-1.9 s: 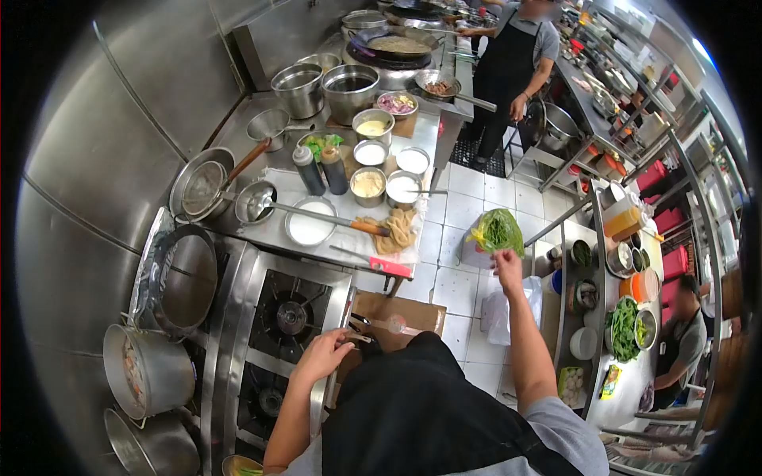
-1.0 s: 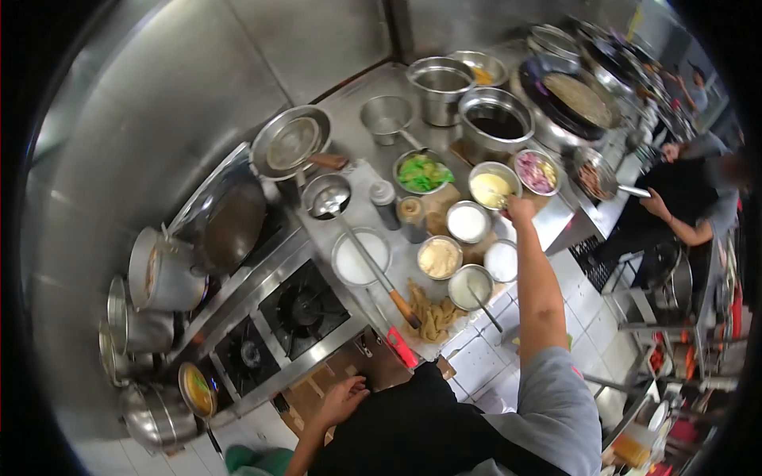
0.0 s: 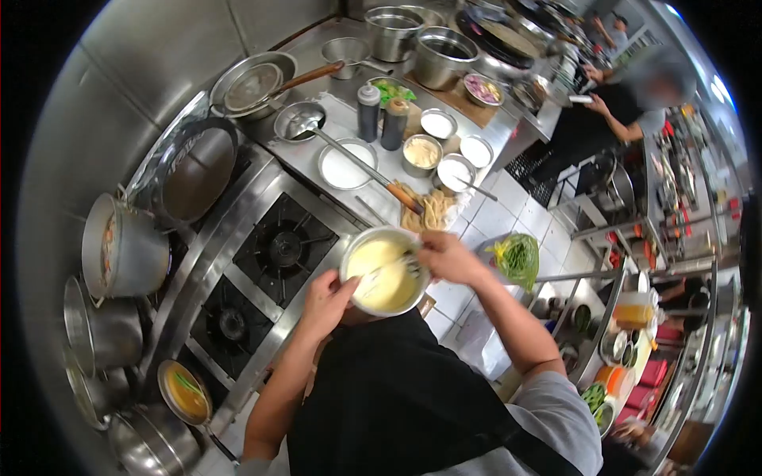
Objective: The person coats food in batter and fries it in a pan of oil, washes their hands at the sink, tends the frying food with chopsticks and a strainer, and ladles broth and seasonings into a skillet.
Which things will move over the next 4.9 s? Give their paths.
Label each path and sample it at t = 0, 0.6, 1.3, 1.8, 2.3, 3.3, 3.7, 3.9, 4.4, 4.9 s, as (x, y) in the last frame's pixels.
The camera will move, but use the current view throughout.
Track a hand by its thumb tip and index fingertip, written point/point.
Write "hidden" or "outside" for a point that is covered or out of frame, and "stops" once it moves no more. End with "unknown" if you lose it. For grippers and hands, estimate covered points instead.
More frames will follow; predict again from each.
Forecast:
metal bowl of yellow batter: (385, 271) (286, 321) (291, 314) (272, 328) (257, 338) (230, 373) (224, 373) stops
pair of wooden chopsticks: hidden hidden (411, 202) (361, 212) (370, 189) (238, 328) (200, 327) (236, 343) (244, 324) (245, 335)
crumpled tan rag: (426, 209) (419, 208) (407, 236) (392, 236) stops
left hand: (356, 278)/(355, 282) (266, 334)/(269, 336) (271, 330)/(275, 328) (258, 344)/(261, 347) (248, 352)/(253, 357) (224, 362)/(226, 372) (217, 364)/(220, 371) (217, 364)/(221, 372) (217, 361)/(220, 369) (217, 358)/(220, 367)
right hand: (418, 254)/(421, 257) (421, 227)/(427, 211) (426, 221)/(432, 219) (370, 237)/(388, 231) (375, 214)/(378, 212) (254, 337)/(262, 330) (212, 348)/(222, 347) (242, 335)/(236, 331) (261, 322)/(253, 313) (256, 326)/(243, 320)

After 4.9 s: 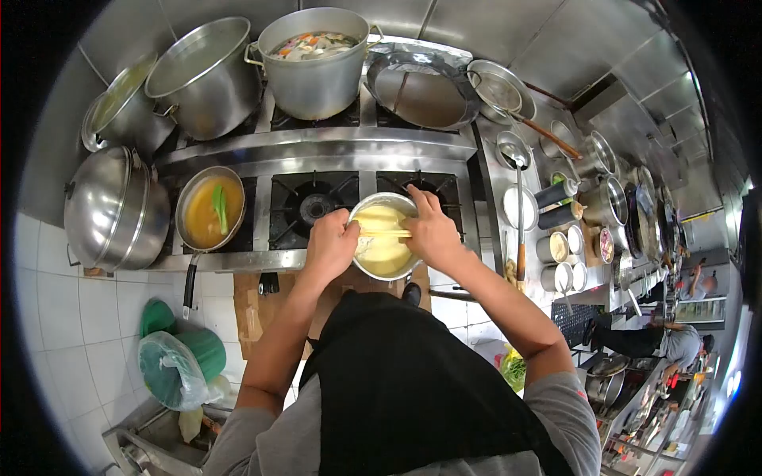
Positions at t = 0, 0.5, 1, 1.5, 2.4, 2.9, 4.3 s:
metal bowl of yellow batter: (386, 237) (374, 238) (367, 235) (377, 219) (395, 190) (435, 143) (383, 149)
pair of wooden chopsticks: (391, 233) (385, 230) (381, 220) (369, 224) (406, 148) (459, 77) (436, 90)
battered shrimp: hidden hidden hidden (371, 210) (402, 166) (465, 97) (433, 99)
left hand: (354, 222)/(343, 231) (346, 228)/(334, 239) (336, 230)/(328, 239) (345, 222)/(345, 221) (365, 189)/(356, 202) (407, 141)/(403, 152) (355, 153)/(353, 163)
right hand: (410, 237)/(405, 223) (391, 237)/(391, 227) (388, 231)/(390, 217) (382, 229)/(383, 221) (423, 158)/(428, 152) (474, 92)/(478, 91) (443, 98)/(444, 97)

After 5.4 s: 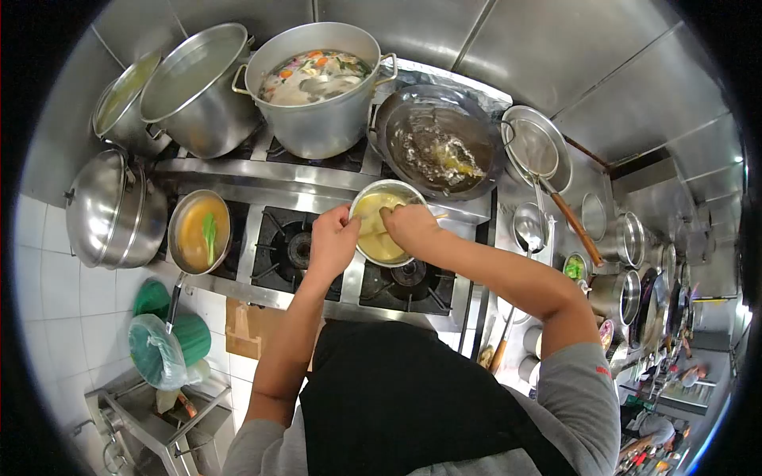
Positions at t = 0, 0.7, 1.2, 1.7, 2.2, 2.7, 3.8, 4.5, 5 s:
metal bowl of yellow batter: (386, 223) (378, 213) (389, 205) (378, 214) (387, 209) (382, 212) (405, 192) (370, 213) (366, 220)
pair of wooden chopsticks: (436, 217) (387, 186) (450, 105) (434, 151) (387, 209) (429, 217) (464, 84) (416, 151) (475, 154)
battered shrimp: (379, 224) (398, 212) (432, 142) (434, 155) (447, 157) stops
battered shrimp: hidden hidden hidden hidden hidden (381, 221) (459, 124) (417, 153) (431, 149)
left hand: (356, 219)/(353, 218) (347, 210)/(343, 224) (359, 203)/(351, 216) (348, 212)/(341, 225) (359, 208)/(350, 220) (353, 213)/(344, 228) (376, 190)/(365, 203) (340, 213)/(332, 226) (335, 218)/(328, 231)
right hand: (393, 227)/(390, 218) (414, 204)/(414, 190) (460, 137)/(465, 127) (445, 170)/(448, 162) (411, 216)/(410, 212) (392, 223)/(393, 222) (472, 121)/(476, 115) (417, 172)/(427, 167) (492, 166)/(491, 163)

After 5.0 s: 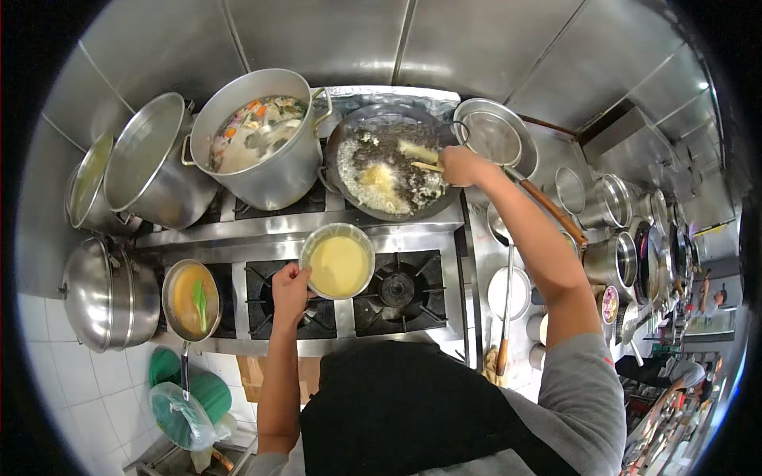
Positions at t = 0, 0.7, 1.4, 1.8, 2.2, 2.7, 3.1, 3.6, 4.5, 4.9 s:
metal bowl of yellow batter: (337, 262) (330, 277) (331, 274) (335, 271) (338, 273) (338, 272) (337, 271) (335, 273) stops
pair of wooden chopsticks: (430, 167) (399, 178) (417, 179) (435, 177) (441, 175) (450, 176) (444, 176) (452, 163) (415, 176) (410, 179)
battered shrimp: (395, 185) (395, 185) (395, 185) (395, 185) (395, 185) (431, 176) (433, 179) (439, 174) hidden hidden
left hand: (307, 267)/(304, 281) (303, 284)/(299, 299) (304, 282)/(299, 296) (307, 278)/(304, 291) (310, 280)/(306, 292) (310, 278)/(304, 293) (309, 279)/(304, 293) (308, 280)/(302, 293) stops
right hand: (449, 174)/(448, 171) (414, 177)/(410, 172) (427, 174)/(428, 172) (448, 184)/(447, 182) (451, 169)/(449, 166) (457, 168)/(457, 165) (458, 175)/(455, 173) (466, 163)/(466, 160) (429, 175)/(429, 171) (428, 177)/(427, 175)

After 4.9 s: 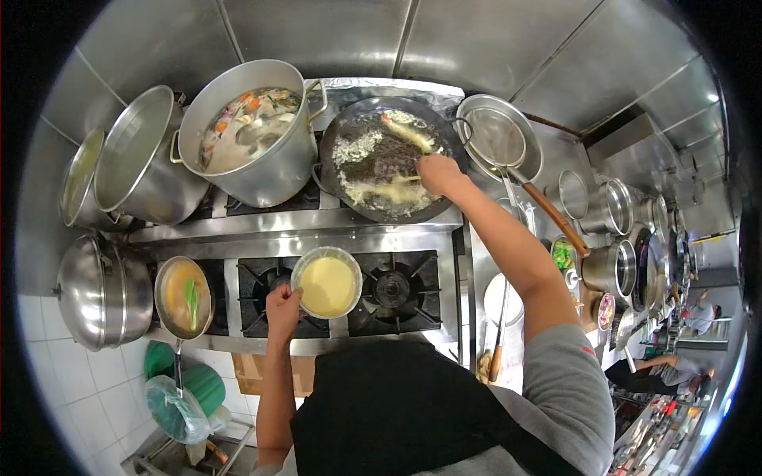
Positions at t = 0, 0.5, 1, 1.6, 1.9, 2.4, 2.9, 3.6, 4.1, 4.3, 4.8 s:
metal bowl of yellow batter: (326, 282) (328, 284) (328, 283) (328, 279) (332, 280) (339, 272) (351, 283) (356, 282) (349, 278) (343, 278) (340, 285)
pair of wooden chopsticks: (408, 178) (412, 196) (421, 200) (412, 199) (400, 198) (488, 268) (482, 251) (477, 246) (485, 235) (481, 206) (449, 160)
left hand: (299, 288)/(296, 301) (302, 289)/(297, 302) (300, 289)/(295, 303) (301, 285)/(295, 298) (302, 284)/(297, 297) (308, 276)/(301, 288) (318, 284)/(313, 296) (324, 284)/(316, 298) (317, 281)/(310, 295) (310, 283)/(304, 297) (309, 291)/(305, 304)
right hand: (428, 177)/(426, 174) (430, 193)/(428, 192) (441, 205)/(438, 203) (430, 207)/(425, 204) (418, 205)/(415, 199) (490, 290)/(491, 279) (467, 271)/(474, 264) (475, 257)/(481, 253) (482, 253)/(488, 252) (489, 226)/(490, 223) (461, 163)/(462, 161)

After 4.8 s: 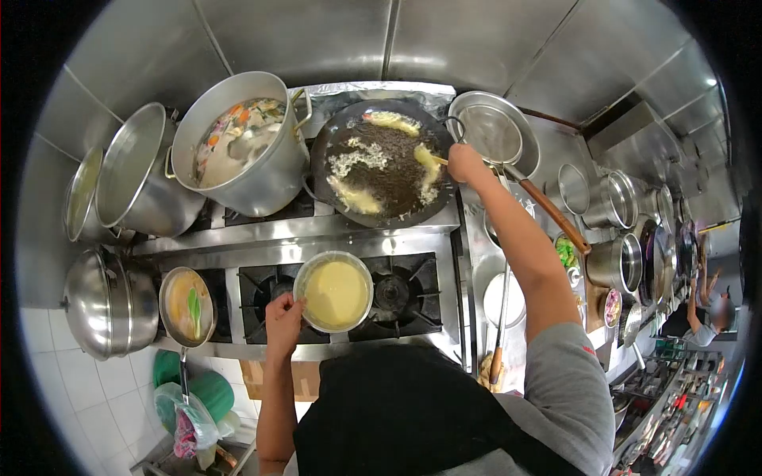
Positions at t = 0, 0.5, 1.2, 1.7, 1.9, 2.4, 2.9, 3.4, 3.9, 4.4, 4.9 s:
metal bowl of yellow batter: (333, 292) (335, 289) (335, 289) (339, 288) (339, 289) (340, 292) (342, 294) (341, 283) (355, 259) (375, 203) (379, 162)
pair of wooden chopsticks: (441, 161) (430, 176) (422, 168) (428, 175) (433, 180) (441, 184) (437, 190) (483, 251) (476, 253) stops
battered shrimp: (426, 162) (409, 162) (408, 173) (413, 186) (414, 188) (423, 195) (426, 194) (436, 201) stops
left hand: (302, 299)/(299, 311) (304, 295)/(304, 307) (305, 295)/(304, 307) (308, 294)/(308, 304) (308, 295)/(306, 307) (309, 297)/(310, 308) (310, 298)/(310, 309) (310, 289)/(305, 302) (320, 255)/(314, 268) (341, 194)/(330, 208) (347, 154)/(341, 168)
right hand: (454, 162)/(455, 160) (446, 175)/(448, 174) (435, 167)/(434, 163) (439, 178)/(439, 176) (442, 180)/(440, 179) (458, 184)/(455, 180) (454, 194)/(448, 191) (488, 277)/(488, 265) (395, 275)/(387, 258) (380, 221)/(368, 207) (425, 152)/(414, 134)

